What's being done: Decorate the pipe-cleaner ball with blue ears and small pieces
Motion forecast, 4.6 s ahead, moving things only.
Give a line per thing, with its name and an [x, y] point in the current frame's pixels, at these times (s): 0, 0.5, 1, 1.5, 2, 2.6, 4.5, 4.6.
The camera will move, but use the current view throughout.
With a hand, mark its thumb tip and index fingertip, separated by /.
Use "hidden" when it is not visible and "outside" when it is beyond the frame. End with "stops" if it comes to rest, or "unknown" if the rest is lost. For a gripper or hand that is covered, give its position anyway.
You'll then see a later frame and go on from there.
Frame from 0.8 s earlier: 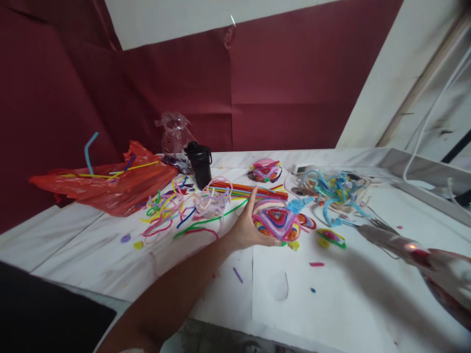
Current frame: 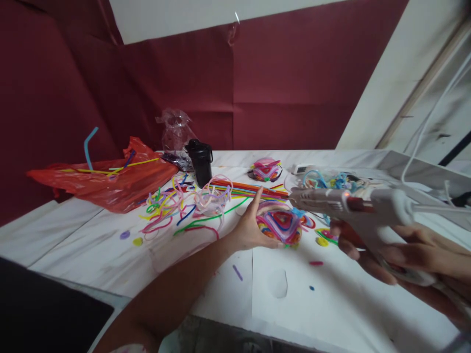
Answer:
white hot glue gun: [368, 218] [353, 212] [339, 216] [342, 216] [331, 215] [324, 214] [342, 215] [339, 215]
right hand: [373, 244]/[350, 233] [363, 234]/[361, 241] [338, 230]/[328, 236] [343, 233]/[335, 245] [329, 230]/[332, 252] [320, 236]/[338, 256] [340, 227]/[352, 253] [336, 227]/[345, 257]

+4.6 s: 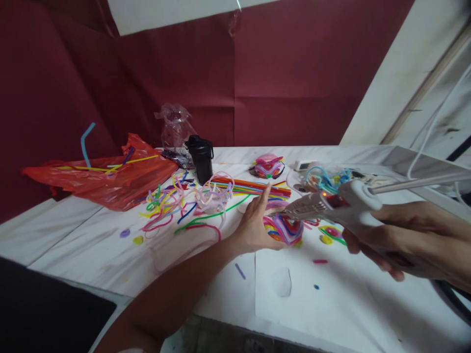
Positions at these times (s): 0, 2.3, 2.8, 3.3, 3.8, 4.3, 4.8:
multicolored pipe-cleaner ball: [284, 226] [257, 191] [261, 194] [265, 198] [268, 202] [275, 211] [276, 214]
white hot glue gun: [352, 212] [363, 259] stops
blue pipe-cleaner ear: hidden hidden hidden hidden [301, 153] [268, 177] [268, 183]
left hand: [287, 249]/[269, 184] [269, 204]/[225, 168] [273, 211]/[230, 169] unknown
right hand: [351, 225]/[358, 257] [358, 256]/[341, 267] [295, 200]/[293, 205] [270, 197]/[274, 198] [301, 163]/[308, 163] [273, 182]/[289, 181] [273, 186]/[278, 189]

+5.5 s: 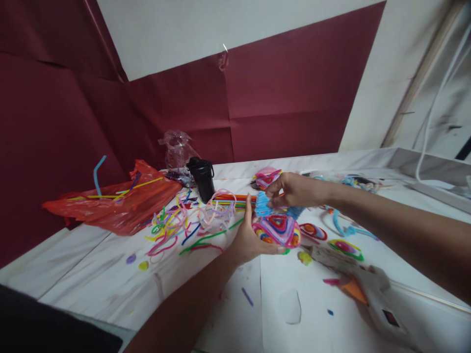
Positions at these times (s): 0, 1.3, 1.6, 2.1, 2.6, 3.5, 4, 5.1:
blue pipe-cleaner ear: [263, 205] [259, 203] [260, 205] [258, 202] [254, 203] [251, 202] [255, 205] [257, 207]
left hand: [288, 253]/[246, 195] [288, 252]/[247, 196] [288, 250]/[245, 197] [288, 250]/[245, 195] [285, 246]/[248, 194] [282, 241]/[245, 196] [283, 245]/[253, 200] [284, 248]/[253, 198]
right hand: [273, 206]/[280, 208] [263, 210]/[270, 210] [264, 210]/[276, 209] [259, 211]/[269, 211] [297, 155]/[293, 171] [410, 299]/[398, 286] [378, 243]/[364, 249] [339, 222]/[340, 225]

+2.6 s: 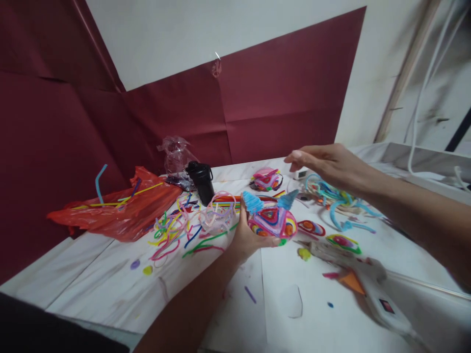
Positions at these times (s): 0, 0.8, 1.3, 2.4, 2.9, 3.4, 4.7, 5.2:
multicolored pipe-cleaner ball: [272, 223] [270, 222] [273, 228] [275, 228] [276, 228] [274, 227] [281, 234] [282, 234]
blue pipe-cleaner ear: [252, 203] [250, 202] [253, 205] [255, 207] [256, 206] [255, 205] [263, 210] [261, 210]
left hand: [283, 243]/[246, 194] [280, 239]/[243, 197] [281, 242]/[251, 200] [283, 245]/[251, 198] [283, 245]/[253, 199] [282, 243]/[254, 199] [291, 251]/[255, 201] [292, 258]/[255, 203]
right hand: [288, 156]/[287, 170] [402, 287]/[391, 275] [369, 235]/[358, 242] [334, 217]/[335, 220] [333, 213]/[341, 220] [324, 212]/[335, 214] [291, 204]/[283, 201] [261, 216]/[273, 217]

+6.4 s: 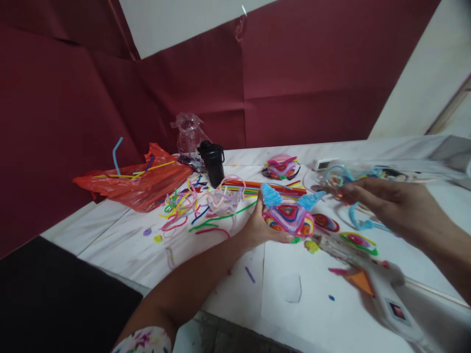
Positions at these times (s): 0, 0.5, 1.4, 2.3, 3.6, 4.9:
multicolored pipe-cleaner ball: [288, 221] [286, 219] [283, 212] [279, 207] [286, 213] [298, 220]
blue pipe-cleaner ear: [271, 196] [267, 194] [262, 189] [256, 184] [263, 188] [274, 190]
small yellow pipe-cleaner piece: [311, 246] [311, 246] [311, 246] [309, 242] [333, 207] [332, 211]
left hand: [296, 240]/[266, 188] [294, 236]/[270, 188] [289, 227]/[268, 190] [285, 219]/[263, 182] [290, 225]/[271, 186] [300, 236]/[291, 195]
right hand: [342, 187]/[339, 196] [339, 214]/[335, 225] [368, 219]/[356, 222] [313, 242]/[306, 244] [336, 208]/[326, 209] [341, 211]/[329, 215]

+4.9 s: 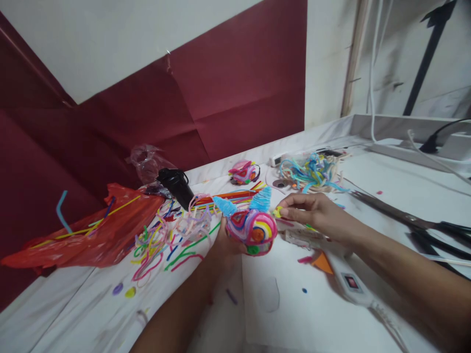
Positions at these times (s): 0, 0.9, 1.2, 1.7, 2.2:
small yellow pipe-cleaner piece: [277, 212] [276, 213] [274, 213] [280, 212] [292, 254]
left hand: [250, 249]/[245, 205] [249, 249]/[242, 205] [250, 244]/[242, 202] [247, 243]/[241, 204] [236, 246]/[239, 208]
right hand: [279, 212]/[280, 215] [276, 215]/[276, 219] [275, 214]/[272, 215] [280, 211]/[278, 210] [324, 232]/[315, 238]

